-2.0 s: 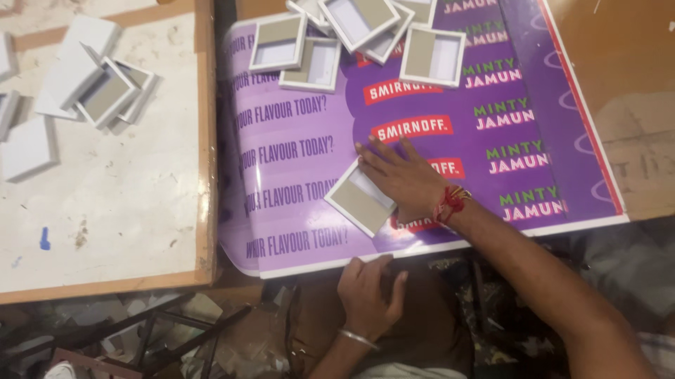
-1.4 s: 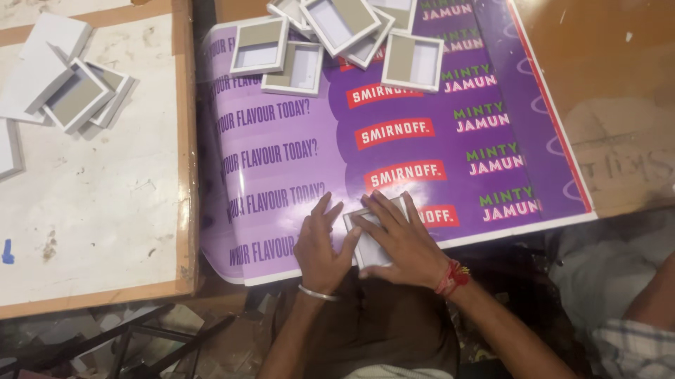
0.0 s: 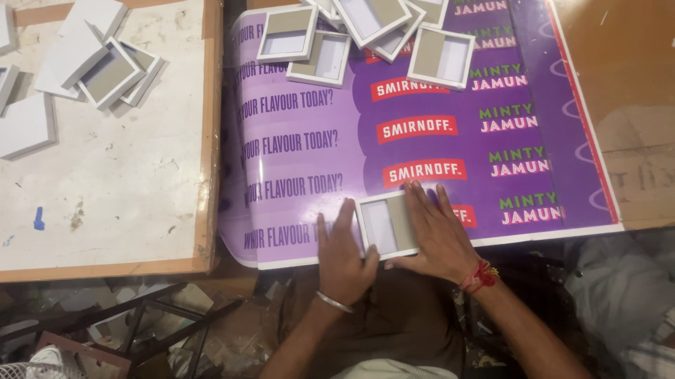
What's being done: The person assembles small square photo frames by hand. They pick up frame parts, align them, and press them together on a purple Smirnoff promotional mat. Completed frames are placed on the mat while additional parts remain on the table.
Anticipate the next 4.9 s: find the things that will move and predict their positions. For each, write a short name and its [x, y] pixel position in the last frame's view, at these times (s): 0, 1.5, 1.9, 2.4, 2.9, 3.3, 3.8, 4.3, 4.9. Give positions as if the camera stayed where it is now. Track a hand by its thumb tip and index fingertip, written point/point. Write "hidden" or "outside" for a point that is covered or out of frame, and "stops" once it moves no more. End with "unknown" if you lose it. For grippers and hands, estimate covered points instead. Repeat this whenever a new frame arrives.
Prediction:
white square photo frame with grey insert: hidden outside outside [475, 180] [431, 199] [424, 201] [421, 198] [419, 204] [410, 182]
left hand: [372, 245]/[346, 203] [408, 238]/[403, 189] [395, 211]/[375, 171] [393, 211]/[375, 173] [379, 197]/[367, 166] [407, 235]/[451, 137] [425, 233]/[446, 167] [426, 239]/[438, 168] [409, 253]/[403, 219]
right hand: [386, 267]/[410, 186] [412, 212]/[415, 201] [420, 214]/[424, 198] [428, 219]/[431, 199] [410, 247]/[403, 188] [430, 248]/[424, 155] [425, 241]/[430, 172] [426, 230]/[422, 173] [403, 214]/[419, 164]

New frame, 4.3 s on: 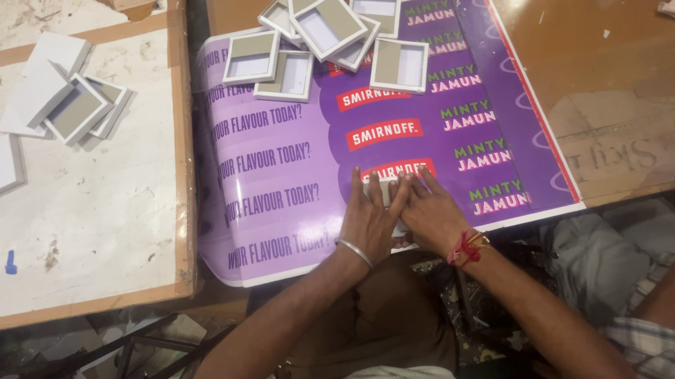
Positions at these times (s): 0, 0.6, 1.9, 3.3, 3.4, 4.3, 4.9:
white square photo frame with grey insert: [391, 208] [380, 189] [343, 204] [333, 206] [334, 200] [342, 210] [327, 206]
left hand: [405, 243]/[407, 174] [388, 259]/[379, 225] [380, 201]/[345, 164] [355, 246]/[317, 156] [363, 237]/[327, 154] [363, 231]/[306, 196] [294, 216]/[284, 202]
right hand: [405, 236]/[395, 181] [381, 222]/[391, 172] [359, 210]/[339, 174] [352, 250]/[334, 173] [352, 250]/[316, 171] [347, 246]/[341, 193] [348, 257]/[348, 227]

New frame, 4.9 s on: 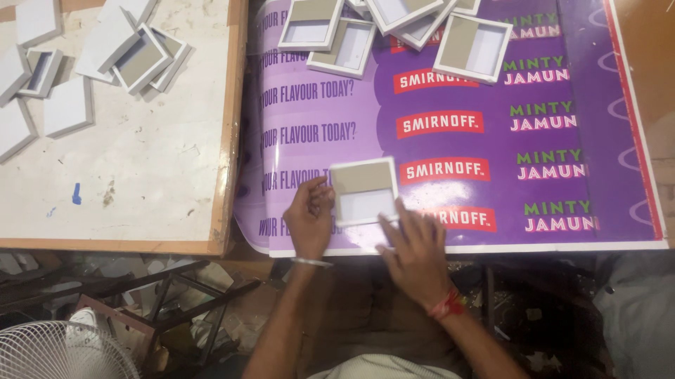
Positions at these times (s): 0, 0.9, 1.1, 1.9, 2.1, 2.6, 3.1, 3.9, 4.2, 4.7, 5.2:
white square photo frame with grey insert: [364, 192] [363, 198] [363, 198] [362, 187] [362, 190] [378, 97] outside stops
left hand: [330, 193]/[322, 177] [402, 231]/[345, 176] [399, 227]/[337, 178] [391, 212]/[342, 161] [347, 188]/[305, 153] [297, 174]/[305, 151] [303, 170]/[320, 171] [316, 171]/[321, 174] [319, 171]/[322, 175] [323, 172]/[322, 177] [314, 172]/[324, 176]
right hand: [378, 244]/[383, 213] [387, 227]/[361, 170] [384, 223]/[361, 167] [377, 221]/[370, 160] [366, 228]/[373, 161] [380, 152]/[381, 62] [321, 218]/[321, 169] [321, 218]/[323, 172] [321, 219]/[324, 171] [324, 219]/[325, 174] [412, 204]/[430, 163]

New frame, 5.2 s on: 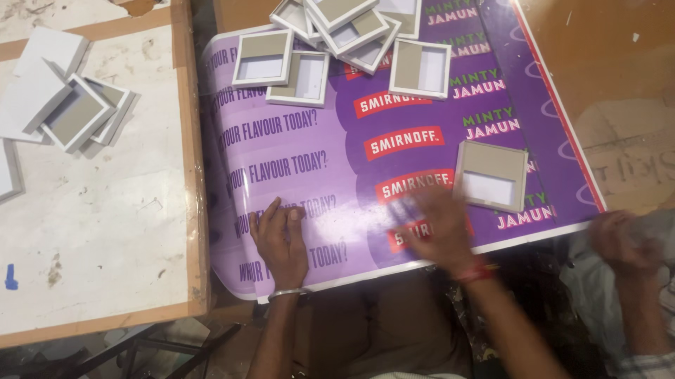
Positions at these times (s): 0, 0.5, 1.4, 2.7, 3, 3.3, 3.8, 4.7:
white square photo frame with grey insert: [490, 176] [476, 175] [385, 233] [377, 233] [390, 225] [388, 232] [362, 229] [359, 223]
left hand: [293, 212]/[302, 213] [296, 214]/[303, 214] [384, 276]/[396, 189] [376, 267]/[381, 204] [373, 266]/[375, 240] [392, 286]/[365, 258] [363, 214]/[339, 178] [363, 269]/[387, 178]
right hand: [394, 228]/[405, 188] [466, 221]/[470, 146] [388, 275]/[361, 200] [386, 261]/[361, 211] [383, 265]/[376, 208] [382, 283]/[389, 208] [393, 267]/[375, 227] [367, 266]/[358, 195]

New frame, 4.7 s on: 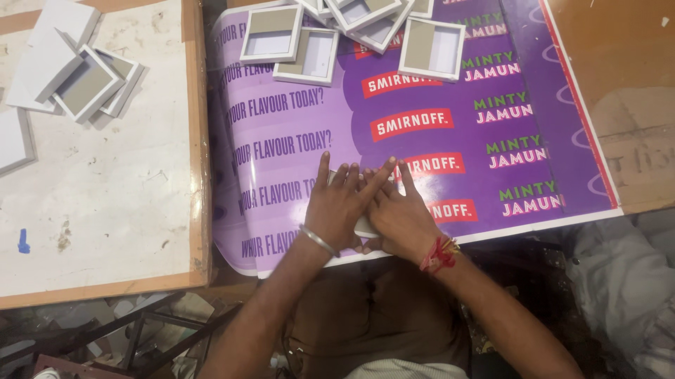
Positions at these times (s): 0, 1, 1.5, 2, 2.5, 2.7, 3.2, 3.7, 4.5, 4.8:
white square photo frame with grey insert: [361, 204] [358, 201] [350, 182] [359, 183] [358, 184] [354, 192] [365, 187] [366, 193] [372, 228] [366, 228]
left hand: [364, 251]/[391, 160] [365, 239]/[370, 172] [348, 234]/[304, 126] [394, 226]/[358, 141] [376, 215]/[320, 156] [370, 213]/[313, 161] [361, 222]/[323, 187] [324, 188]/[294, 155] [376, 259]/[330, 209] [368, 241]/[321, 201]
right hand: [367, 249]/[361, 178] [370, 241]/[361, 192] [367, 238]/[347, 159] [374, 212]/[339, 152] [373, 218]/[339, 153] [356, 232]/[344, 160] [356, 237]/[388, 175] [385, 241]/[366, 181] [375, 268]/[364, 194] [371, 270]/[371, 202]

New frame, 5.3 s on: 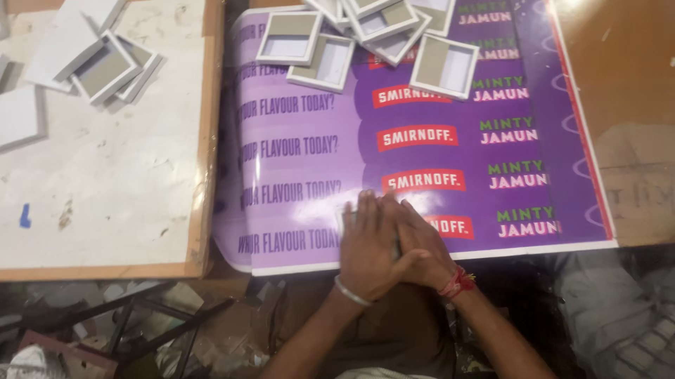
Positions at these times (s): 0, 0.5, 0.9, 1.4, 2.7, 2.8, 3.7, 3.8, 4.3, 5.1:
white square photo frame with grey insert: [380, 232] [380, 234] [358, 246] [363, 240] outside outside outside outside hidden hidden
white square photo frame with grey insert: hidden hidden hidden hidden [528, 183] [528, 183] [473, 196] [433, 215] [373, 252] [360, 249]
left hand: [427, 252]/[387, 192] [417, 237]/[371, 186] [365, 267]/[323, 242] [359, 263]/[334, 248] [380, 224]/[384, 198] [382, 231]/[381, 204] [385, 231]/[381, 206] [380, 221]/[372, 191] [382, 252]/[366, 203] [364, 268]/[345, 225]
right hand: [371, 255]/[383, 197] [366, 264]/[368, 219] [364, 265]/[365, 212] [368, 253]/[366, 217] [418, 217]/[414, 207] [404, 224]/[401, 215] [458, 241]/[471, 159] [429, 256]/[429, 180] [370, 296]/[373, 211] [377, 278]/[363, 223]

